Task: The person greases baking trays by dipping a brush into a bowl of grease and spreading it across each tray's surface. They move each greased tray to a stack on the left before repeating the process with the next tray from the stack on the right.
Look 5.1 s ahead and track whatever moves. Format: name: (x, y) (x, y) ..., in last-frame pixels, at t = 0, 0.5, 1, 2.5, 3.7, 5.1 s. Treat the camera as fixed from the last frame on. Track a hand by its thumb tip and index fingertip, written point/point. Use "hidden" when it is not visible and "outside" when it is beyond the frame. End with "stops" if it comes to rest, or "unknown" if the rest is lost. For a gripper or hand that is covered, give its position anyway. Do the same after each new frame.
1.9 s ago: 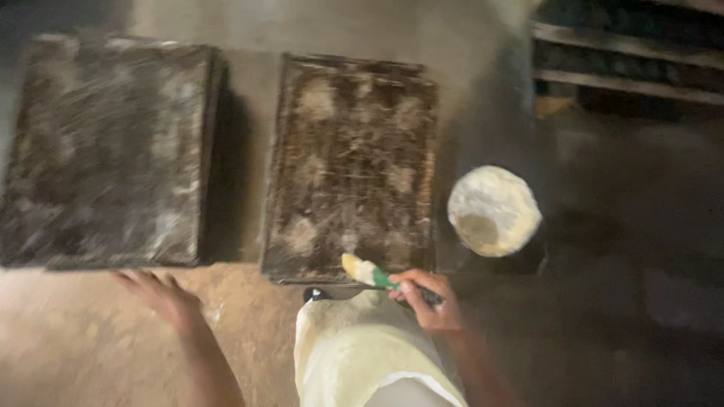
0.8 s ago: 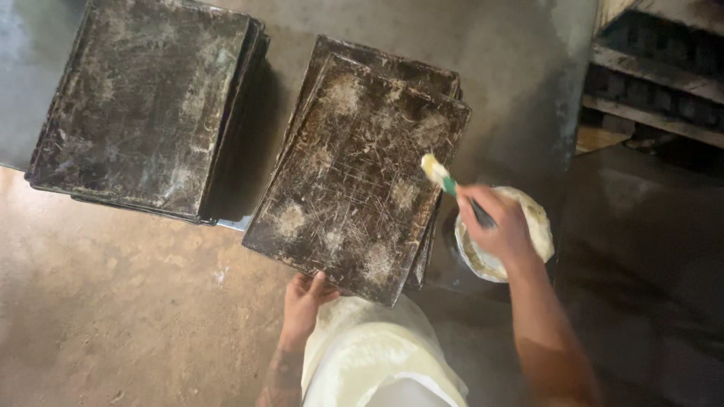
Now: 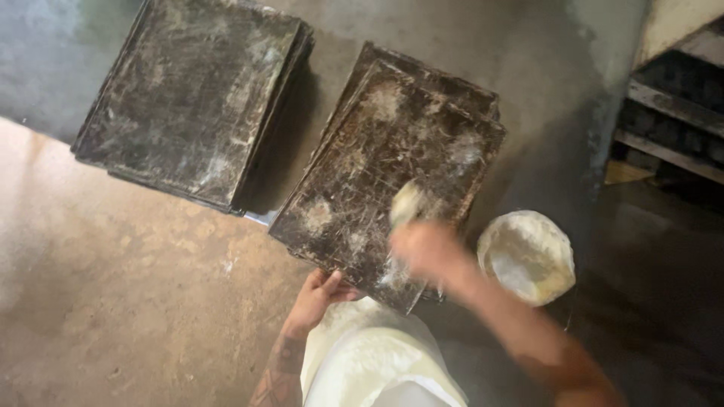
green-handled pastry brush: (404, 215) (429, 135) (399, 95) (451, 257) (555, 255) (413, 219)
dark metal baking tray: (388, 184) (392, 188) (391, 188) (292, 174) (201, 92) (201, 92)
dark metal baking tray: hidden hidden hidden (412, 194) (413, 182) (391, 187)
left hand: (337, 272)/(346, 272) (338, 273)/(343, 281) (340, 269)/(349, 284) (228, 241)/(198, 241) (346, 260)/(301, 236) (338, 271)/(341, 262)
right hand: (402, 245)/(405, 245) (421, 168)/(424, 163) (396, 97)/(402, 94) (481, 274)/(470, 264) (561, 255)/(562, 253) (403, 250)/(406, 251)

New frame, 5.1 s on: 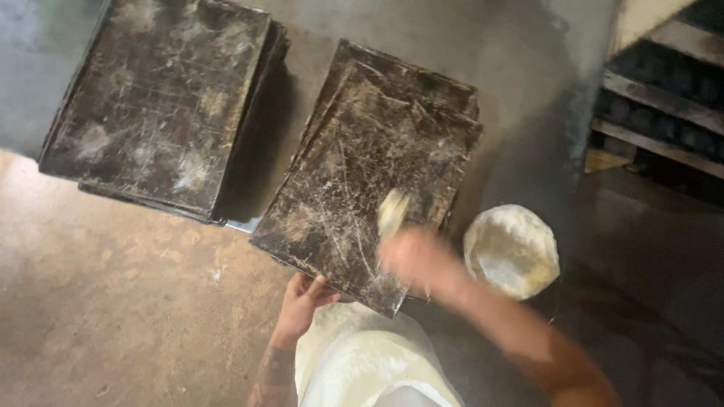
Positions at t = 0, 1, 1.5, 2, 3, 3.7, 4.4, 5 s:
green-handled pastry brush: (391, 220) (381, 108) (344, 210) (330, 295) (374, 297) (522, 245) (495, 208) (444, 192)
dark metal baking tray: (368, 189) (374, 199) (371, 195) (373, 193) (176, 108) (173, 99) stops
dark metal baking tray: hidden hidden hidden hidden (376, 177) (394, 173) (401, 180) (376, 189)
left hand: (321, 276)/(323, 266) (326, 282)/(328, 271) (324, 283)/(326, 277) (304, 272)/(322, 277) (135, 184)/(100, 182) (275, 235)/(275, 219) (341, 273)/(339, 261) (330, 278)/(328, 268)
right hand: (383, 252)/(385, 253) (375, 106)/(385, 106) (360, 207)/(360, 214) (336, 317)/(340, 310) (396, 304)/(389, 299) (527, 244)/(525, 244) (511, 223)/(510, 214) (456, 210)/(452, 211)

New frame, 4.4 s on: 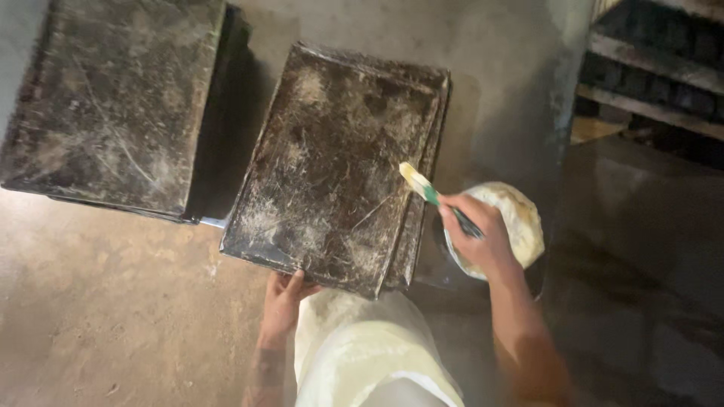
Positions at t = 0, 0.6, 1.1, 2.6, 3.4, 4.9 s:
green-handled pastry brush: (431, 196) (386, 182) (327, 219) (353, 104) (392, 263) (369, 273)
dark metal baking tray: (334, 175) (320, 185) (315, 189) (322, 189) (163, 203) (102, 122)
left hand: (299, 272)/(298, 259) (290, 277)/(289, 267) (286, 278)/(285, 267) (288, 278)/(288, 272) (100, 284)/(87, 275) (238, 403)/(216, 377)
right hand: (447, 209)/(446, 201) (399, 200)/(396, 200) (341, 222)/(344, 230) (361, 135)/(362, 128) (416, 274)/(406, 267) (382, 283)/(380, 278)

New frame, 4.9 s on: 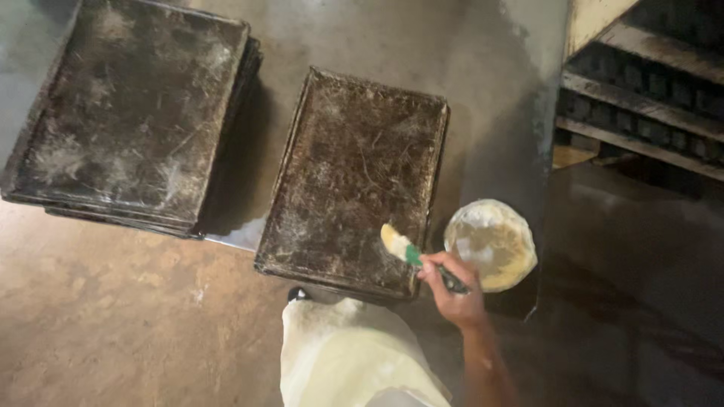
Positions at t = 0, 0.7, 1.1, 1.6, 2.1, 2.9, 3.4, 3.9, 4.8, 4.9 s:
green-handled pastry brush: (413, 256) (484, 218) (479, 199) (387, 304) (351, 255) (314, 190) (287, 258) (349, 263) (397, 256) (387, 256)
dark metal baking tray: (354, 181) (359, 179) (360, 183) (351, 182) (351, 184) (357, 191) (354, 187) (354, 190) (161, 147) (156, 129)
left hand: (338, 357)/(323, 329) (336, 267)/(285, 262) (320, 277)/(304, 264) (310, 276)/(303, 265) (308, 278)/(304, 267) (314, 280)/(307, 267) (311, 280)/(317, 271) (310, 283)/(318, 283) (101, 229)/(81, 229) (101, 209)/(67, 214)
right hand: (428, 264)/(423, 261) (489, 216)/(489, 216) (492, 214)/(490, 206) (405, 315)/(409, 311) (367, 276)/(361, 274) (330, 185)/(329, 188) (307, 287)/(309, 273) (357, 287)/(356, 285) (420, 263)/(409, 258) (410, 262)/(400, 259)

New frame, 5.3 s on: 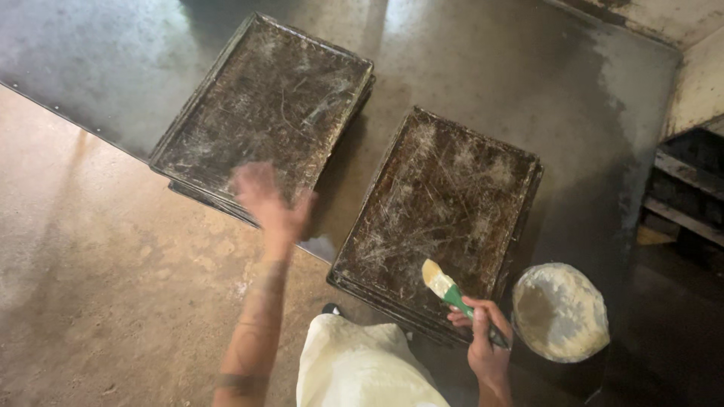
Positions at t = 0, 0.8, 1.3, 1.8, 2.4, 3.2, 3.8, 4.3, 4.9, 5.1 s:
green-handled pastry brush: (454, 296) (572, 307) (601, 294) (524, 232) (518, 206) (386, 264) (357, 246) (415, 219) (450, 268) (458, 310)
dark metal baking tray: (437, 217) (437, 217) (449, 218) (434, 221) (433, 220) (434, 222) (438, 223) (431, 223) (422, 216) (420, 223)
left hand: (309, 192)/(255, 164) (373, 280)/(348, 269) (404, 295)/(387, 277) (383, 294)/(378, 282) (379, 294)/(378, 286) (378, 295)/(382, 293) (379, 296)/(380, 292) (376, 295)/(377, 293) (374, 292)/(375, 287) (375, 292)/(371, 282)
right hand: (478, 308)/(464, 301) (577, 310)/(573, 311) (608, 293)/(607, 289) (516, 255)/(518, 257) (512, 228)/(509, 230) (398, 274)/(402, 272) (368, 259)/(369, 257) (413, 242)/(420, 242) (449, 282)/(453, 291) (465, 320)/(463, 321)

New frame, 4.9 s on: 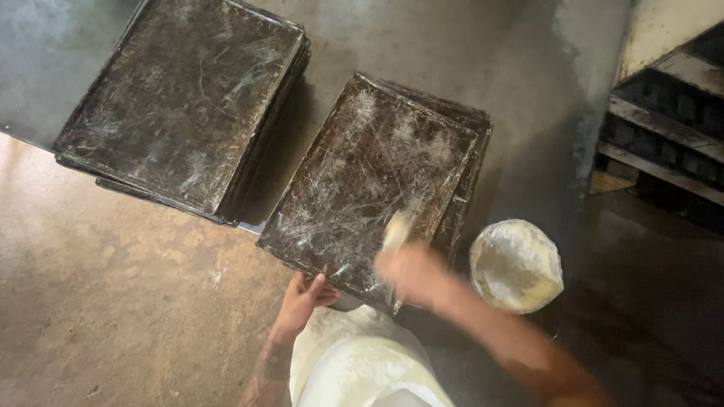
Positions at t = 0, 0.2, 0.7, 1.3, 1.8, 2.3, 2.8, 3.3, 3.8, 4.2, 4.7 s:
green-handled pastry brush: (394, 242) (396, 286) (467, 257) (399, 285) (537, 265) (550, 248) (475, 192) (473, 176) (444, 169) (320, 262) (312, 223)
dark metal baking tray: (369, 190) (366, 198) (251, 171) (203, 93) (190, 93) stops
dark metal baking tray: hidden hidden (396, 192) (396, 192) (396, 192) (407, 192) (398, 192) (386, 196) (377, 202) (377, 203) (383, 204)
left hand: (322, 275)/(325, 268) (320, 275)/(318, 265) (192, 252)/(169, 241) (146, 160)/(102, 159) (302, 264)/(297, 260) (333, 274)/(329, 264) (323, 265)/(324, 259) (317, 267)/(321, 264) (315, 271)/(320, 267) (317, 274)/(320, 264) (323, 277)/(326, 270)
right hand: (392, 257)/(398, 265) (403, 296)/(402, 297) (489, 264)/(478, 262) (411, 289)/(406, 286) (542, 274)/(541, 273) (552, 248)/(554, 248) (470, 212)/(473, 209) (459, 198)/(455, 200) (435, 185)/(433, 185) (340, 265)/(340, 263) (312, 244)/(317, 240)

